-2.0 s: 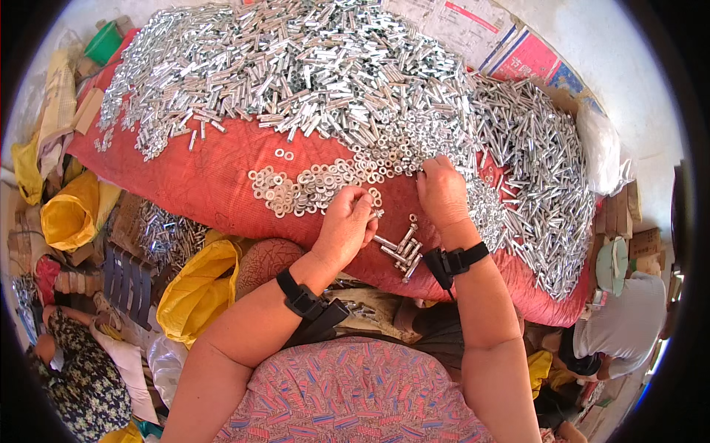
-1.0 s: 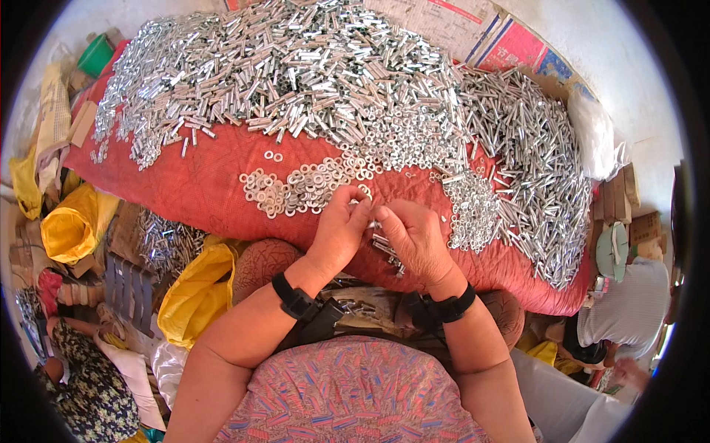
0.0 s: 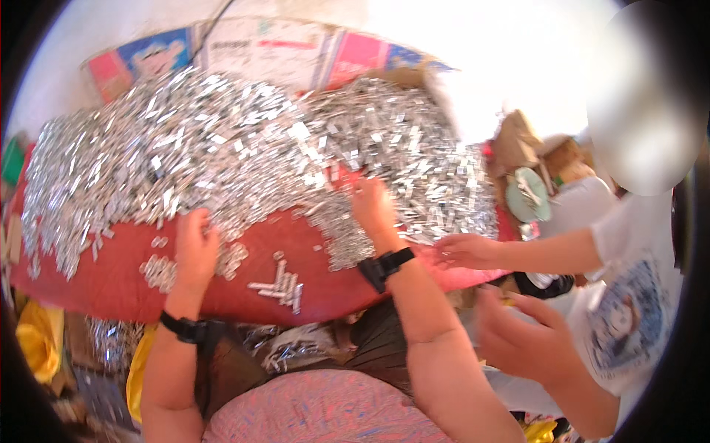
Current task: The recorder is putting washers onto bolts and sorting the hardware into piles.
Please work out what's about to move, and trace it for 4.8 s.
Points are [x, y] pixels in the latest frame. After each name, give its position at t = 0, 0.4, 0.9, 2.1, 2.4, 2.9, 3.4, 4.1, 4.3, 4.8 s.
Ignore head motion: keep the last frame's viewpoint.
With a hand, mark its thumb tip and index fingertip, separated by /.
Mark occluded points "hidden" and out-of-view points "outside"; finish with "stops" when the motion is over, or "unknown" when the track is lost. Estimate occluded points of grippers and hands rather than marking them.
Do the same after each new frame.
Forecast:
silver threaded bolt: hidden hidden [402, 183] [395, 194] [401, 189] [427, 202] [442, 214] [436, 236] [450, 237] [461, 238]
left hand: [213, 231]/[205, 213] [207, 216]/[201, 207] [206, 216]/[200, 206] [201, 216]/[195, 204] stops
right hand: [356, 191]/[358, 188] [379, 178]/[375, 179] [411, 171]/[401, 172] [429, 306]/[419, 292] [437, 298]/[424, 286] [447, 298]/[443, 293] [460, 203]/[454, 203] [452, 225]/[445, 226] [466, 228]/[459, 227] [473, 227]/[467, 226]

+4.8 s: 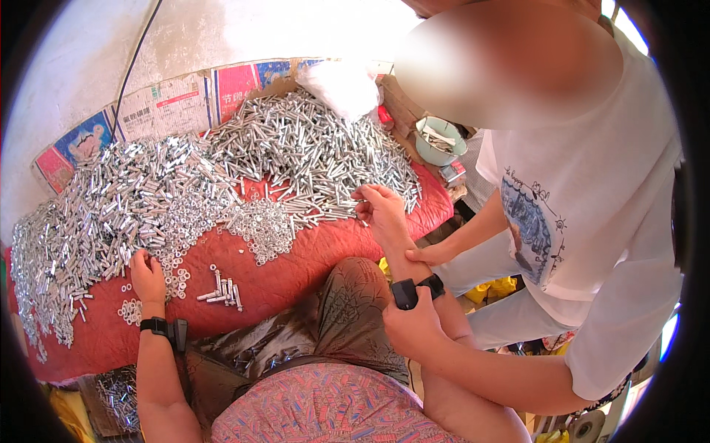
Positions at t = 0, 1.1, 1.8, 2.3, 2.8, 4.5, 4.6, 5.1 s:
silver threaded bolt: [358, 200] [365, 208] [358, 181] [352, 178] [346, 182] [326, 183] [332, 183] hidden
left hand: [151, 260]/[145, 253] [151, 261]/[145, 254] [153, 259]/[147, 251] [150, 260]/[145, 253] [152, 260]/[146, 253] [150, 261]/[144, 255] [153, 259]/[147, 252] [159, 231]/[155, 227]
right hand: [365, 186]/[360, 188] [375, 192]/[370, 194] [371, 168]/[367, 170] [364, 199]/[358, 201] [355, 168]/[351, 169] [330, 169]/[326, 170] [335, 169]/[332, 170] [236, 326]/[224, 323]

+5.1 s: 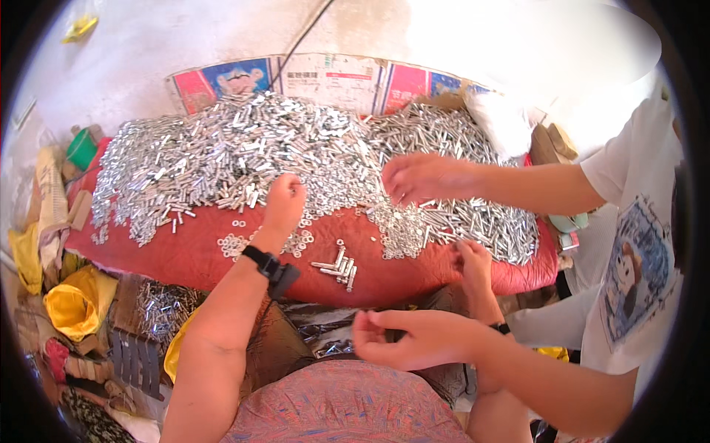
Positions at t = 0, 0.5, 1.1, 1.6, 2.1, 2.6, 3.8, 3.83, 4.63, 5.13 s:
left hand: [300, 187]/[297, 182] [382, 159]/[382, 161] [410, 171]/[411, 177] [405, 177]/[405, 181] [402, 180]/[403, 184] [404, 178]/[405, 182] [406, 171]/[408, 180] [406, 170]/[408, 181] [434, 167]/[437, 169] [414, 136]/[417, 138]
right hand: [364, 304]/[355, 298] [332, 289]/[328, 273] [331, 286]/[327, 286] [352, 300]/[354, 297] [353, 299]/[349, 295] [350, 298]/[346, 298] [450, 268]/[449, 268] [450, 267]/[449, 267] [449, 260]/[452, 261] [445, 263]/[446, 264]

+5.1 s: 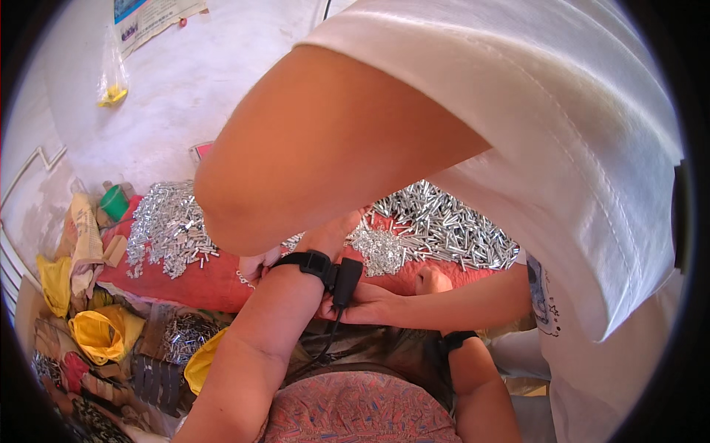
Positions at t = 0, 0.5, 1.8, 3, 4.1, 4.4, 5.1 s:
left hand: [363, 176]/[366, 177] [361, 174]/[365, 177] [344, 174]/[350, 177] [359, 175]/[365, 177] [323, 238]/[329, 244] [310, 277]/[314, 280] [301, 234]/[293, 237]
right hand: [420, 276]/[423, 278] [411, 279]/[411, 279] [331, 267]/[325, 266] [406, 285]/[408, 279] [411, 285]/[414, 284] [408, 262]/[412, 260] [405, 259]/[403, 242]

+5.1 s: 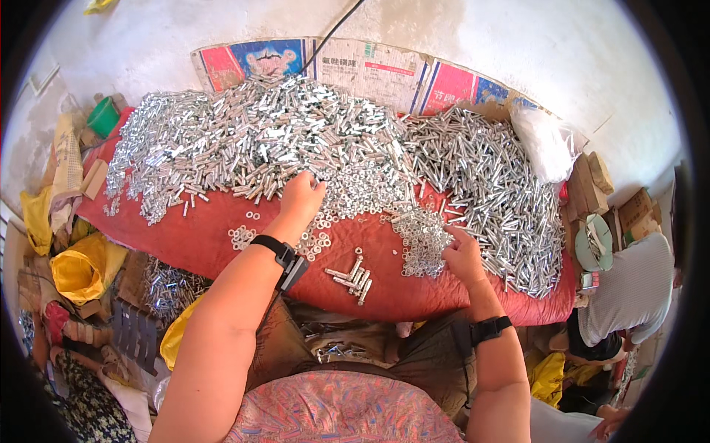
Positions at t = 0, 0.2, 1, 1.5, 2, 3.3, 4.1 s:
silver threaded bolt: hidden hidden [345, 258] [340, 260] [318, 258] [330, 263] [334, 262]
silver metal sleeve: hidden hidden [327, 246] [324, 249] [317, 257] [328, 265] [330, 265]
left hand: [324, 186]/[312, 186] [326, 187]/[315, 188] [328, 250]/[329, 245] [324, 250]/[324, 248] [313, 249]/[316, 252] [330, 259]/[330, 258] [326, 248]/[329, 249]
right hand: [447, 252]/[449, 228] [423, 245]/[426, 223] [363, 256]/[365, 250] [354, 268]/[357, 267] [376, 223]/[382, 225] [340, 264]/[340, 259] [361, 255]/[362, 251]

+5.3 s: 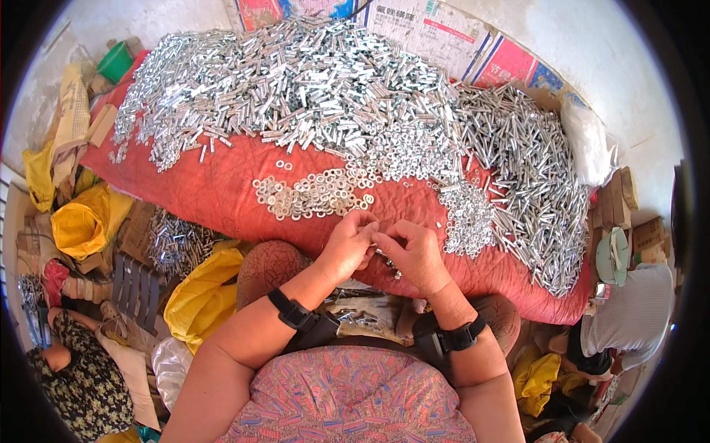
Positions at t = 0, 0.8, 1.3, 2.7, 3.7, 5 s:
silver bolt with sleeve: hidden hidden hidden [372, 219] [370, 230] [350, 210]
left hand: [378, 223]/[376, 223] [383, 232]/[381, 227] [349, 154]/[348, 139] [371, 213]/[377, 209] [367, 213]/[368, 224] [345, 205]/[349, 210]
right hand: [380, 237]/[387, 240] [411, 219]/[414, 223] [491, 225]/[490, 223] [449, 218]/[450, 204] [399, 231]/[401, 232] [369, 215]/[368, 212]

